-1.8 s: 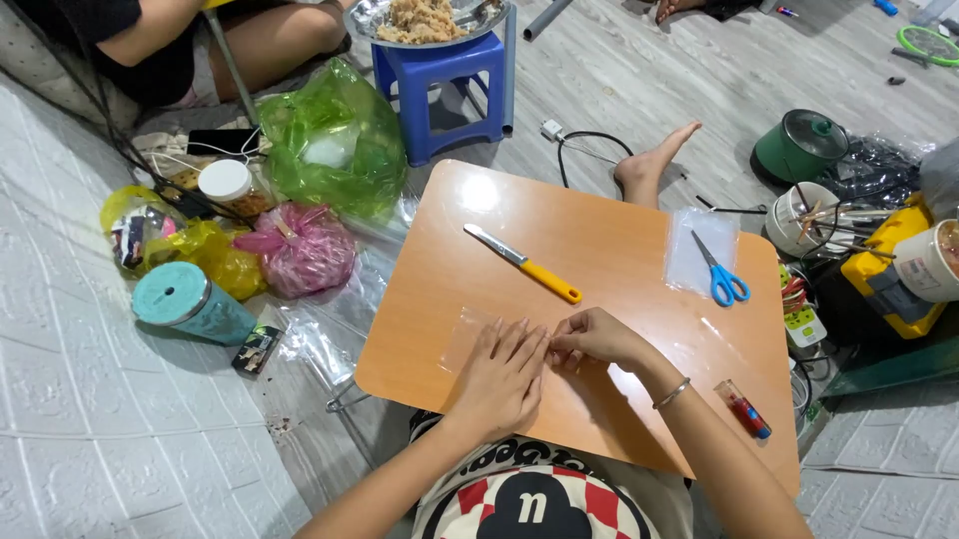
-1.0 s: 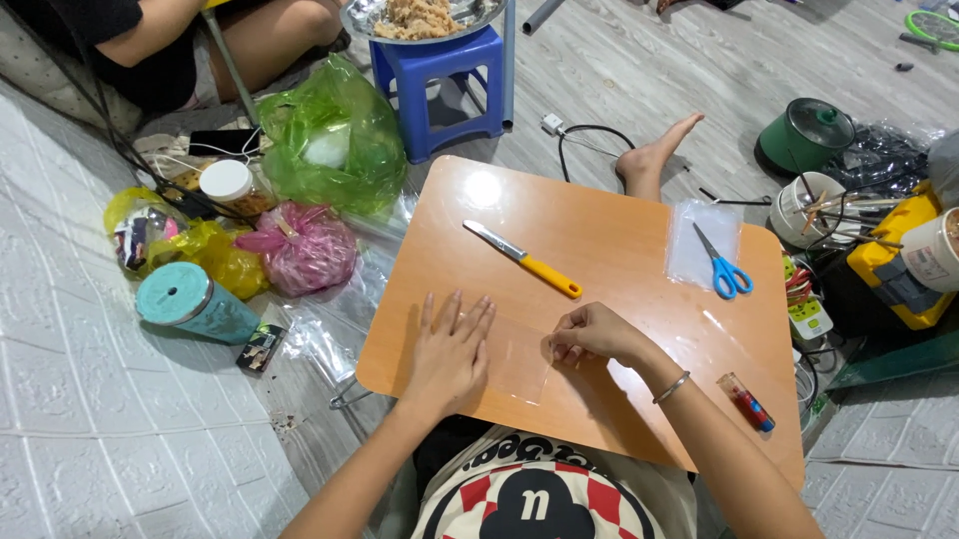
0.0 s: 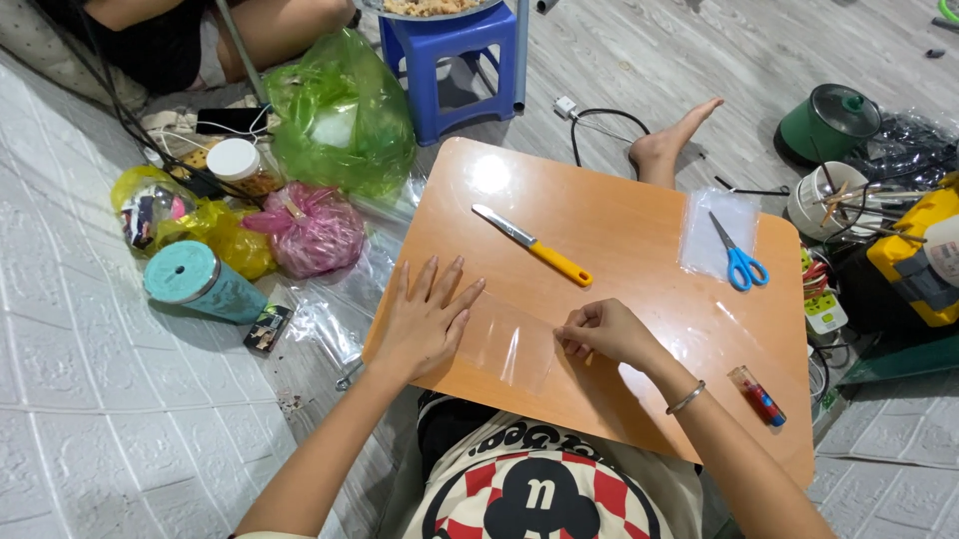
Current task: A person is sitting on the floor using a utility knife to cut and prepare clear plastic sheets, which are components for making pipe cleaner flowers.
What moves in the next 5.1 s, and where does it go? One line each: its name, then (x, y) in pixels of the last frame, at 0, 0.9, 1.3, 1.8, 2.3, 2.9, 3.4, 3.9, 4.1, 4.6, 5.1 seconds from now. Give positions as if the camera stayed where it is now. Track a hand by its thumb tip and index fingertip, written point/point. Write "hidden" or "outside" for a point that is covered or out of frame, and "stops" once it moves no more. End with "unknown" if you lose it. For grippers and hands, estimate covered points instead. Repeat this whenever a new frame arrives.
yellow-handled knife: (533, 246) (533, 246) (533, 246) (533, 246) (533, 246) (533, 246) (535, 252) (614, 395) (559, 391) (546, 365) (559, 352)
clear plastic sheet: (505, 343) (503, 338) (504, 343) (505, 342) (503, 345) (502, 345) (484, 316) (473, 306) stops
left hand: (467, 311)/(482, 284) (481, 318)/(480, 272) (508, 336)/(509, 300) (506, 339)/(515, 304) (489, 324)/(478, 292) (486, 319)/(477, 289) (479, 316)/(484, 283) (480, 328)/(474, 328) (477, 328)/(472, 329) (513, 313)/(507, 270) (513, 312)/(498, 264)
right hand: (561, 335)/(567, 340) (530, 421)/(524, 379) (527, 432)/(525, 378) (512, 360)/(516, 306) (514, 362)/(517, 307) (558, 383)/(554, 328) (551, 276)/(561, 263) (648, 430)/(640, 411) (594, 421)/(592, 404) (568, 402)/(578, 382) (581, 389)/(591, 370)

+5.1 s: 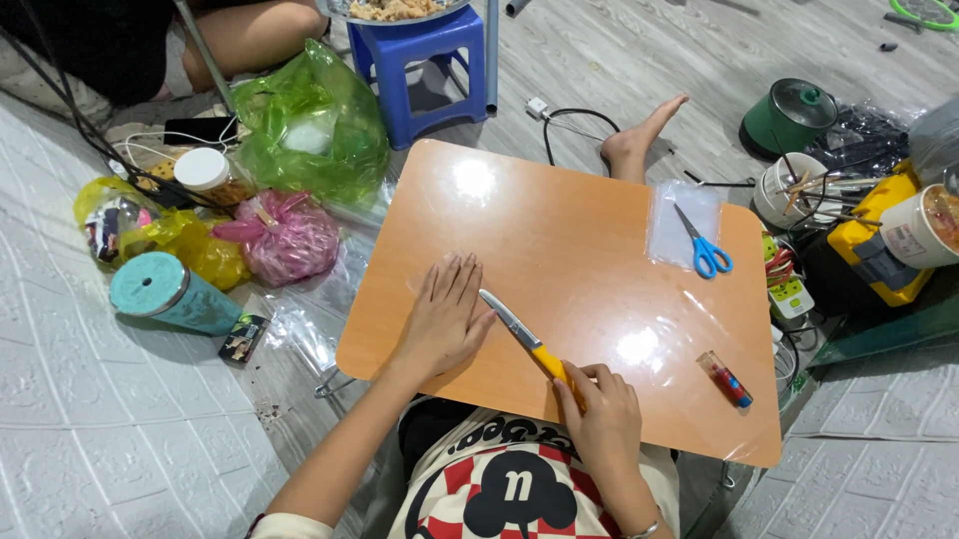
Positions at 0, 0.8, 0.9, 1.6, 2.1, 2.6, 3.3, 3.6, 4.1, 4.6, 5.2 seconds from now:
yellow-handled knife: (536, 347) (549, 357) (549, 357) (539, 344) (526, 330) (521, 319) (520, 262) (534, 261) stops
clear plastic sheet: (457, 305) (459, 304) (458, 304) (458, 305) (459, 304) (459, 305) (458, 306) (459, 306) (459, 304) (567, 246) (670, 232)
left hand: (491, 311)/(475, 264) (492, 311)/(473, 262) (491, 311)/(473, 263) (490, 312)/(473, 262) (490, 311)/(473, 261) (493, 312)/(479, 266) (494, 314)/(478, 266) (492, 320)/(478, 265) (490, 328)/(480, 260) (505, 369)/(516, 307) (650, 243)/(656, 239)
right hand: (560, 384)/(569, 364) (573, 394)/(582, 377) (573, 394)/(582, 376) (562, 379)/(570, 360) (546, 364)/(554, 345) (538, 347)/(546, 335) (534, 289)/(542, 275) (491, 297)/(506, 287) (476, 292)/(490, 289) (599, 244)/(601, 241) (686, 237)/(693, 233)

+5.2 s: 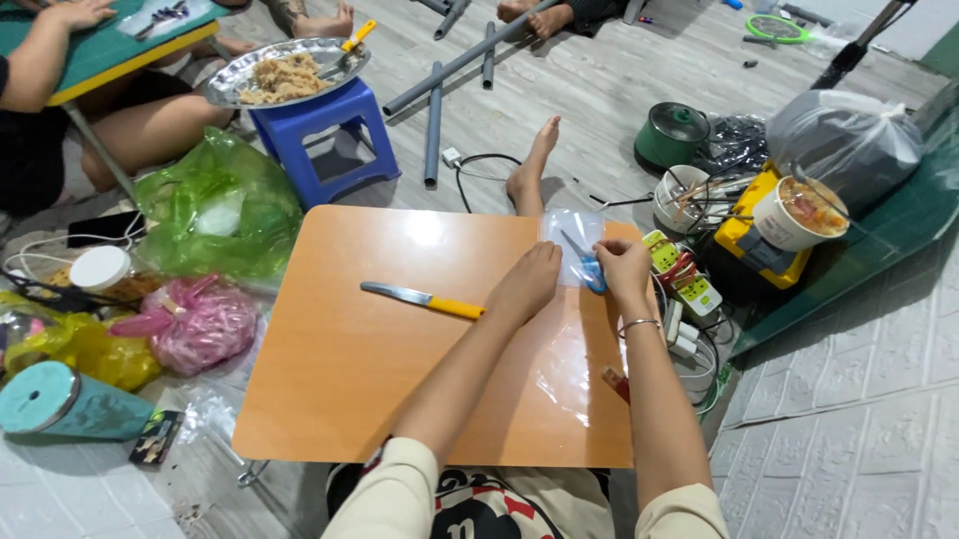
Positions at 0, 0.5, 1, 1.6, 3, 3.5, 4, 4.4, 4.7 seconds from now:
clear plastic sheet: (577, 377) (577, 377) (577, 377) (577, 395) (381, 420) (368, 411) (380, 399) stops
blue-handled scissors: (587, 260) (610, 276) (597, 255) (582, 260) stops
left hand: (550, 263)/(556, 257) (554, 262)/(557, 264) (556, 269)/(565, 258) (595, 376)/(589, 324) (376, 391)/(368, 370) (361, 402)/(345, 365) (394, 432)/(390, 415) (414, 447)/(411, 422) (413, 443)/(408, 418)
right hand: (593, 250)/(599, 245) (624, 292)/(622, 282) (603, 269)/(608, 260) (638, 299)/(639, 288) (447, 476)/(442, 463) (417, 427)/(412, 389) (411, 449)/(412, 396) stops

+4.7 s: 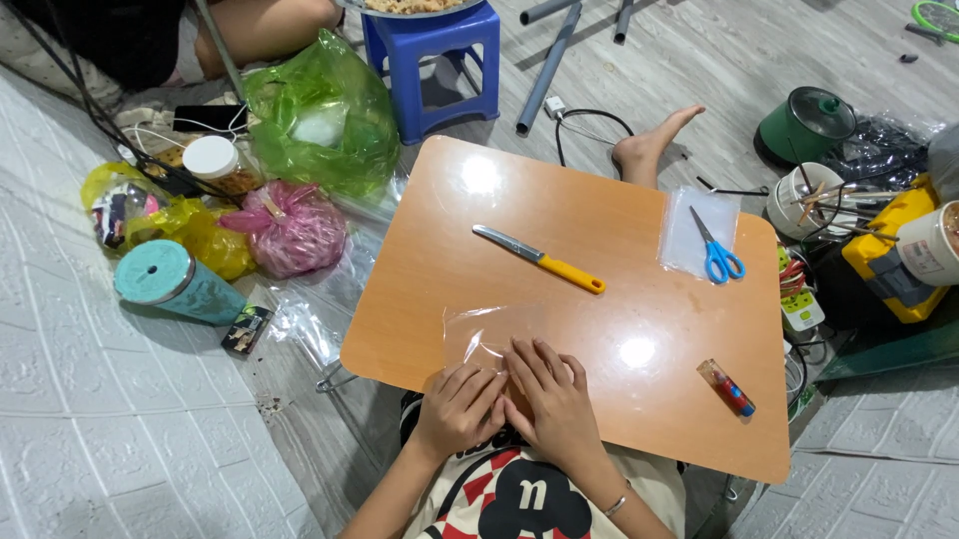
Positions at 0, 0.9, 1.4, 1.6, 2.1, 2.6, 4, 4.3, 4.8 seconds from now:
left hand: (504, 394)/(503, 370) (500, 391)/(499, 372) (499, 389)/(501, 375) (499, 389)/(500, 372) (491, 401)/(495, 376) (486, 400)/(495, 374) (456, 381)/(458, 371) (456, 382)/(455, 374) (451, 374)/(457, 373)
right hand: (504, 399)/(509, 348) (501, 397)/(506, 347) (505, 427)/(506, 378) (506, 427)/(508, 378) (505, 427)/(507, 377) (510, 421)/(514, 374) (526, 439)/(537, 365) (457, 440)/(453, 365) (474, 434)/(487, 363)

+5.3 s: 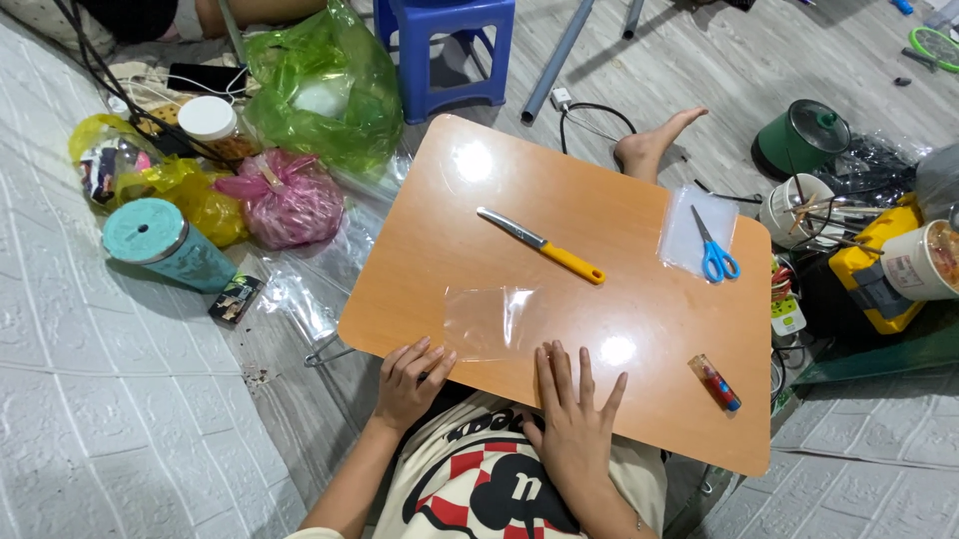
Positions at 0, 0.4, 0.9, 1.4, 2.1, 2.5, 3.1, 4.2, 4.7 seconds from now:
clear plastic sheet: (494, 323) (497, 323) (497, 322) (496, 324) (498, 323) (497, 322) (503, 305) (492, 301) (497, 299)
left hand: (444, 354)/(452, 354) (450, 359)/(453, 354) (455, 365)/(453, 353) (451, 359)/(455, 350) (452, 359)/(455, 351) (453, 359)/(453, 352) (498, 412)/(481, 356) (500, 383)/(492, 359) (566, 393)/(554, 339)
right hand: (521, 420)/(543, 350) (526, 419)/(567, 349) (452, 406)/(461, 348) (460, 402)/(469, 349) (512, 396)/(527, 354) (562, 380)/(585, 356) (565, 333)/(557, 318) (518, 358)/(503, 333) (558, 270)/(559, 254)

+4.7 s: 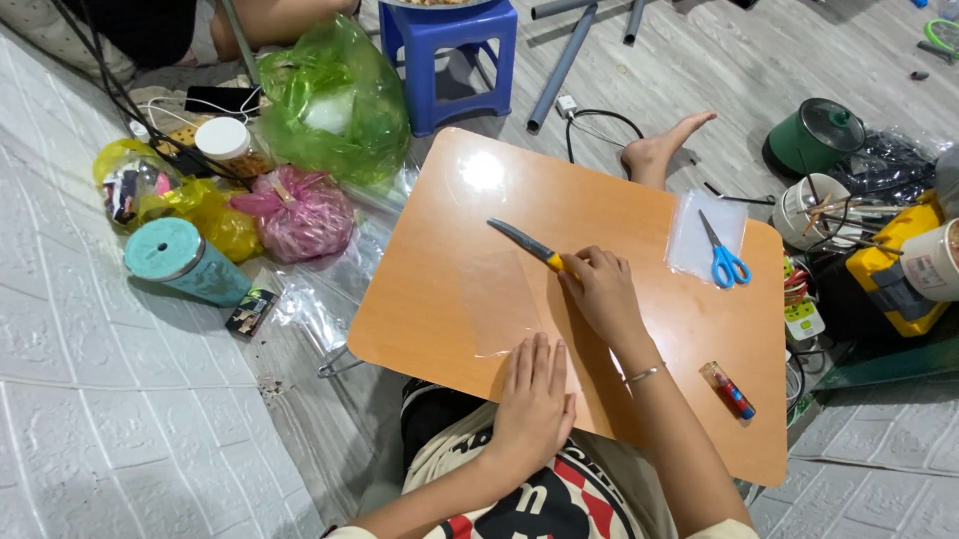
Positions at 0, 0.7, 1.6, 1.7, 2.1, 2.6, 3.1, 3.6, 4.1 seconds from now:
yellow-handled knife: (551, 259) (630, 381) (590, 416) (580, 410) (560, 393) (574, 369) (571, 370) (580, 363) (582, 364)
clear plastic sheet: (502, 305) (497, 309) (498, 311) (499, 309) (496, 309) (485, 320) (488, 318) (496, 308) (493, 304)
left hand: (573, 398)/(560, 344) (488, 364)/(484, 355) (492, 343)/(489, 339) (493, 340)/(489, 336) (506, 332)/(497, 320) (522, 326)/(522, 283) (530, 333)/(512, 269) (535, 335)/(515, 261) (535, 337)/(515, 258)
right hand: (563, 275)/(563, 259) (642, 405)/(639, 391) (608, 435)/(607, 423) (594, 430)/(593, 417) (574, 416)/(577, 398) (584, 397)/(594, 379) (582, 401)/(592, 383) (592, 394)/(602, 379) (595, 396)/(604, 380)

